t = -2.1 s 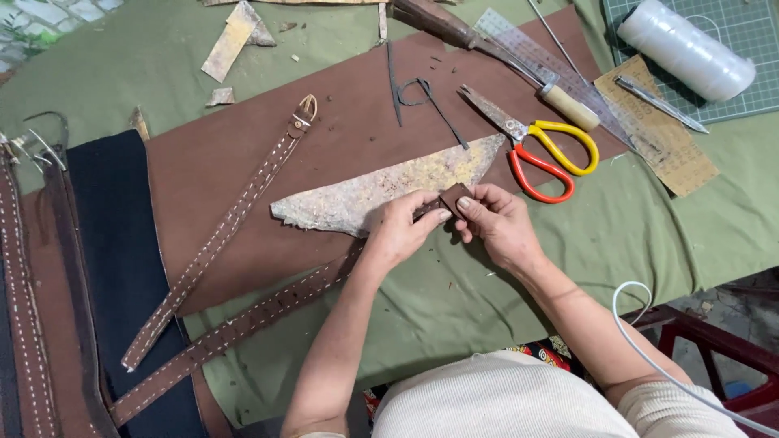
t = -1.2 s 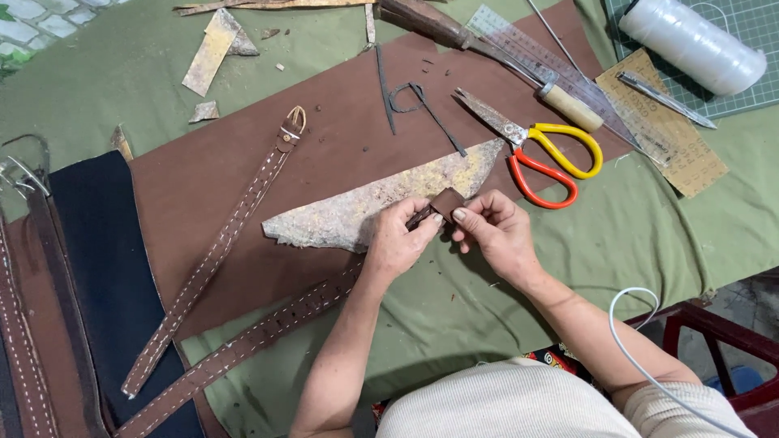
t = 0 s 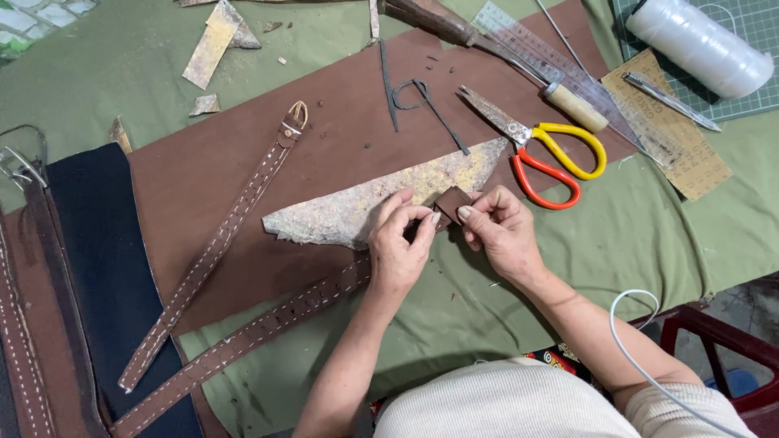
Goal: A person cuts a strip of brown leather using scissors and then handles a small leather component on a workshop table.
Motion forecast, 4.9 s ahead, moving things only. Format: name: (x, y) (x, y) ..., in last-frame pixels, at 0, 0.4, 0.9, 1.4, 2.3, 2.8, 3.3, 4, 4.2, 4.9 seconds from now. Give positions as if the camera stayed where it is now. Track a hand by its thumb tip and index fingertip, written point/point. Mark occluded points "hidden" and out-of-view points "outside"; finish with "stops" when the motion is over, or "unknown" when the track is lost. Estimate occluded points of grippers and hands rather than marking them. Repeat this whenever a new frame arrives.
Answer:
left hand: (433, 213)/(427, 211) (440, 214)/(434, 211) (434, 219)/(427, 218) (443, 214)/(443, 185) (442, 207)/(443, 182) (442, 209)/(441, 181) (440, 202)/(441, 186) (445, 210)/(445, 191) (446, 210)/(440, 185) (445, 212)/(439, 185)
right hand: (464, 211)/(475, 217) (464, 211)/(473, 217) (464, 212)/(473, 219) (462, 209)/(473, 216) (462, 204)/(472, 214) (461, 211)/(467, 219) (473, 207)/(474, 203) (460, 212)/(468, 216) (462, 212)/(471, 215) (462, 215)/(472, 199)

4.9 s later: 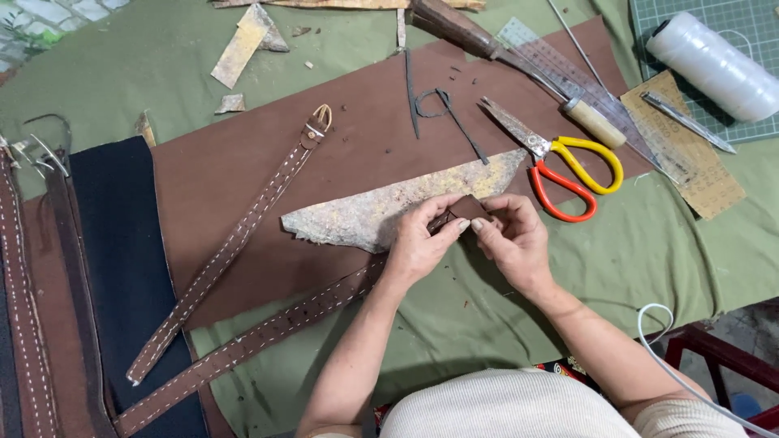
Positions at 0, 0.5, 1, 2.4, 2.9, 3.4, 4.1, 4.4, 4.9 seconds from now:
left hand: (462, 219)/(457, 193) (467, 221)/(462, 190) (463, 224)/(459, 192) (453, 215)/(454, 197) (457, 220)/(459, 199) (455, 217)/(451, 206) (452, 215)/(444, 218) (459, 215)/(449, 209) (451, 215)/(460, 202)
right hand: (478, 223)/(489, 208) (473, 225)/(465, 201) (466, 221)/(463, 209) (469, 215)/(470, 203) (466, 218)/(470, 205) (467, 217)/(472, 198) (477, 213)/(469, 201) (469, 214)/(468, 207) (469, 214)/(471, 210)

